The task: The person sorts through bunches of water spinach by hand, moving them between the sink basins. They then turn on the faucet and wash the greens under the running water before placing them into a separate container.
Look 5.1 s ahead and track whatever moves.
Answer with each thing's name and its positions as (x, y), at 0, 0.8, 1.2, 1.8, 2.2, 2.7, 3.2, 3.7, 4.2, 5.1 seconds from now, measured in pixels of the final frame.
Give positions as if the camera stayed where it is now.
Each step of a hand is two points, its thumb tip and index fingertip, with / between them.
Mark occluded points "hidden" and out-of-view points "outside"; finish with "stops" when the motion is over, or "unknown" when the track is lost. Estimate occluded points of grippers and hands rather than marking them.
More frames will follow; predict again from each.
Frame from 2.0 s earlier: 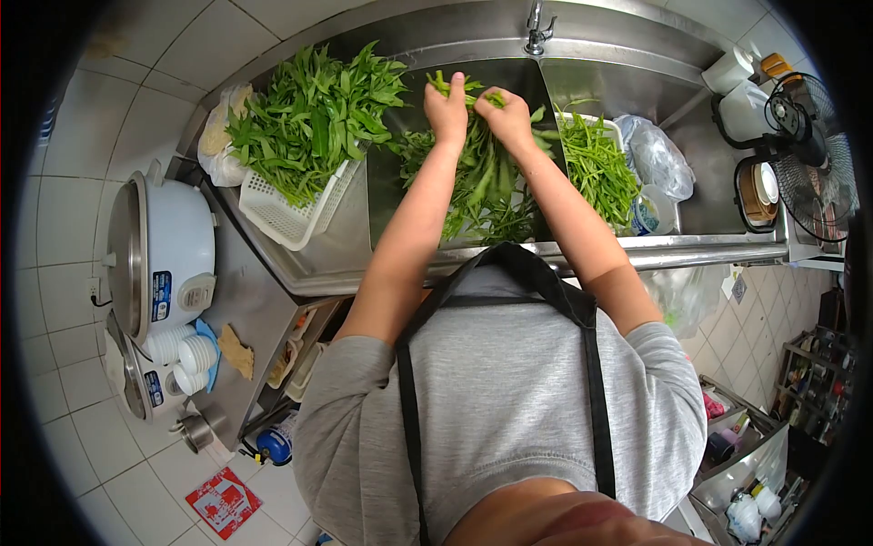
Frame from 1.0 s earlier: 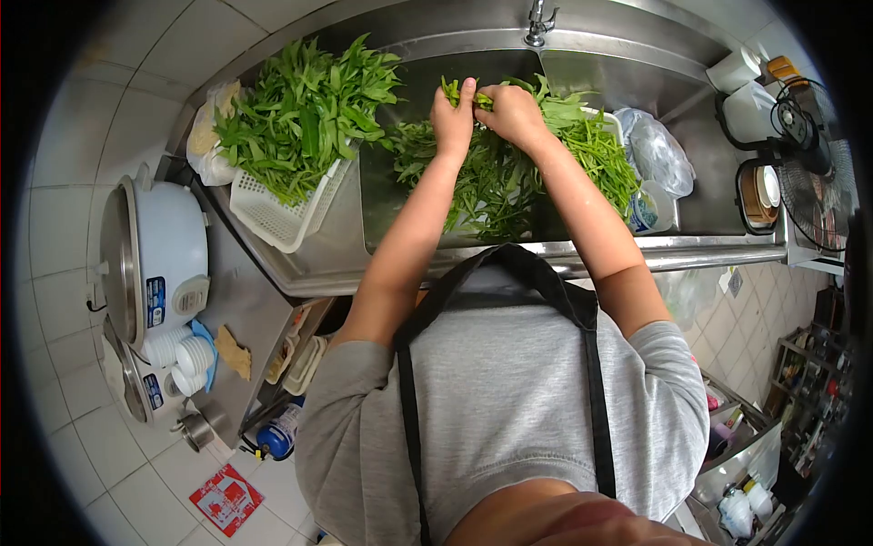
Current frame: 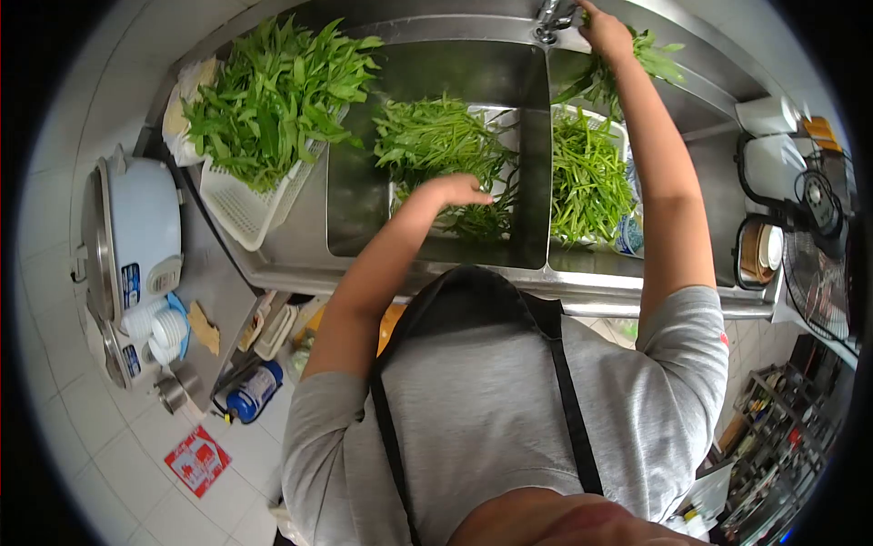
bunch of water spinach: (630, 61) (524, 107) (498, 105) (492, 124) (502, 101) (498, 99) (495, 98) (493, 94) (423, 107) (498, 97)
left hand: (495, 198)/(475, 187) (507, 47)/(508, 53) (487, 30)/(468, 31) (505, 104)/(507, 103) (510, 71)/(514, 69) (512, 74)/(509, 66) (505, 73)/(505, 69) (495, 57)/(495, 57) (409, 70)/(405, 70) (508, 64)/(507, 61)
right hand: (584, 23)/(585, 7) (505, 50)/(503, 52) (496, 59)/(497, 58) (503, 60)/(496, 60) (502, 60)/(507, 65) (508, 54)/(510, 64) (513, 62)/(508, 65) (512, 52)/(506, 52) (529, 38)/(518, 39) (507, 52)/(507, 50)

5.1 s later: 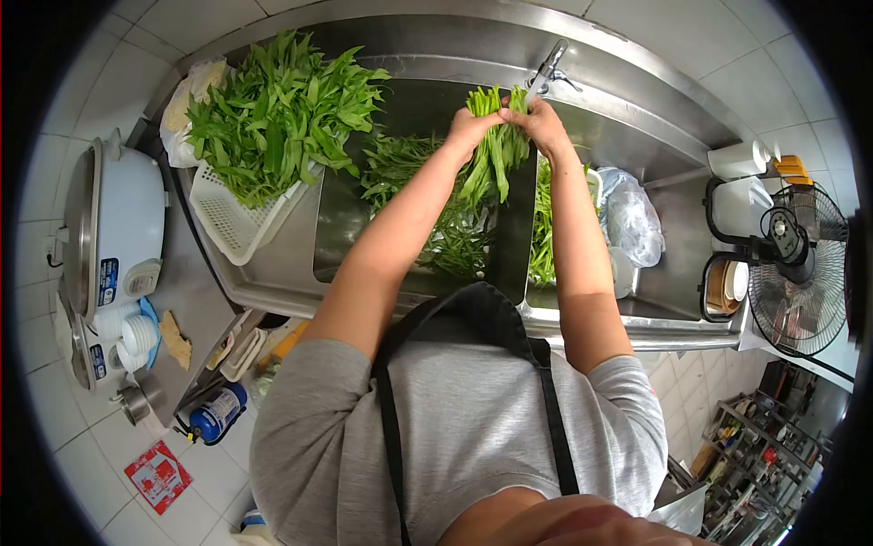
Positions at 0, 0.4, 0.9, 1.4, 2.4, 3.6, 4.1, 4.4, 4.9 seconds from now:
bunch of water spinach: (494, 142) (494, 144) (490, 141) (459, 139) (503, 128) (494, 130) (496, 138) (503, 139) (513, 136)
left hand: (507, 112)/(505, 110) (514, 118)/(513, 111) (496, 109)/(493, 105) (467, 99)/(461, 95) (487, 136)/(479, 126) (491, 100)/(490, 97) (504, 110)/(494, 105) (516, 109)/(505, 96) (444, 116)/(427, 111)
right hand: (507, 101)/(506, 99) (507, 96)/(507, 94) (510, 99)/(511, 95) (512, 99)/(512, 94) (538, 84)/(534, 80) (520, 100)/(519, 89) (509, 95)/(506, 90) (511, 99)/(510, 89) (515, 99)/(517, 90)

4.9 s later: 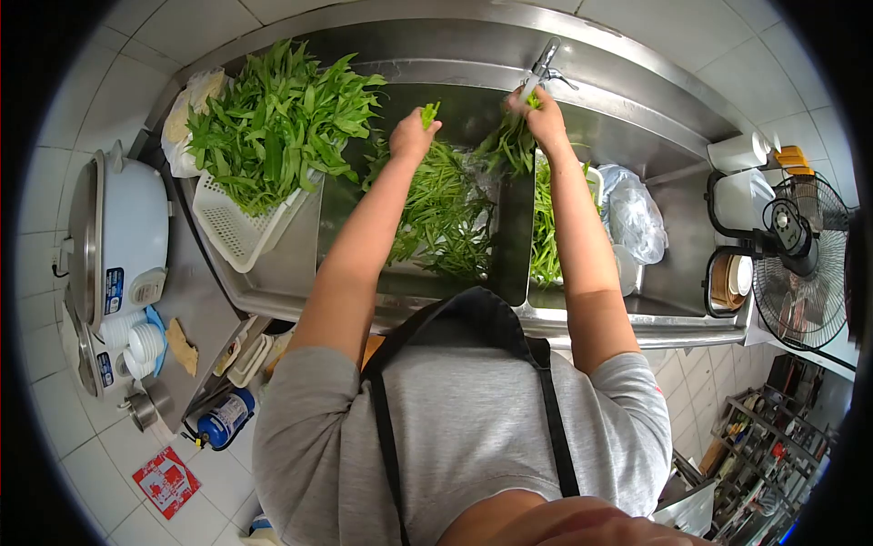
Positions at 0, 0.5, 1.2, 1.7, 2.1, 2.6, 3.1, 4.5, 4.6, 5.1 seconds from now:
bunch of water spinach: (510, 136) (489, 142) (505, 144) (529, 137) (526, 138) (517, 127) (499, 134) (496, 141) (499, 135) (511, 124)
left hand: (441, 119)/(423, 115) (484, 118)/(484, 111) (511, 127)/(518, 126) (527, 118)/(528, 115) (511, 121)/(512, 120) (482, 141)/(498, 143) (418, 137)/(417, 136) (510, 112)/(509, 117) (516, 110)/(516, 113) (513, 126)/(496, 109)
right hand: (510, 99)/(512, 90) (507, 95)/(506, 93) (506, 112)/(509, 108) (536, 96)/(538, 97) (532, 99)/(535, 100) (541, 88)/(541, 89) (498, 106)/(498, 101) (517, 103)/(512, 106) (518, 96)/(511, 101) (499, 111)/(502, 100)

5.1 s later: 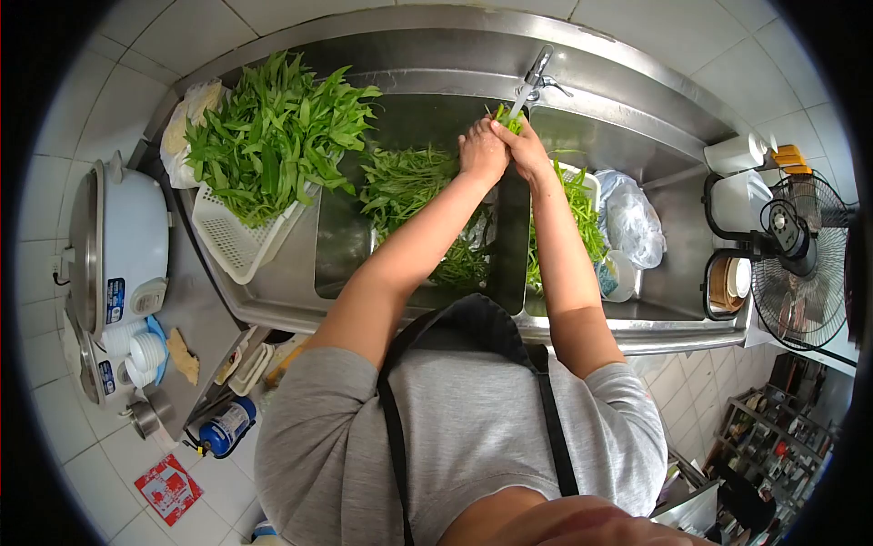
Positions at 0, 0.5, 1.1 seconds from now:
bunch of water spinach: (505, 134) (511, 137) (525, 132)
left hand: (507, 136)/(490, 118) (495, 113)/(494, 107) (445, 96)/(461, 98)
right hand: (492, 121)/(495, 110) (518, 104)/(521, 95) (554, 99)/(556, 95)

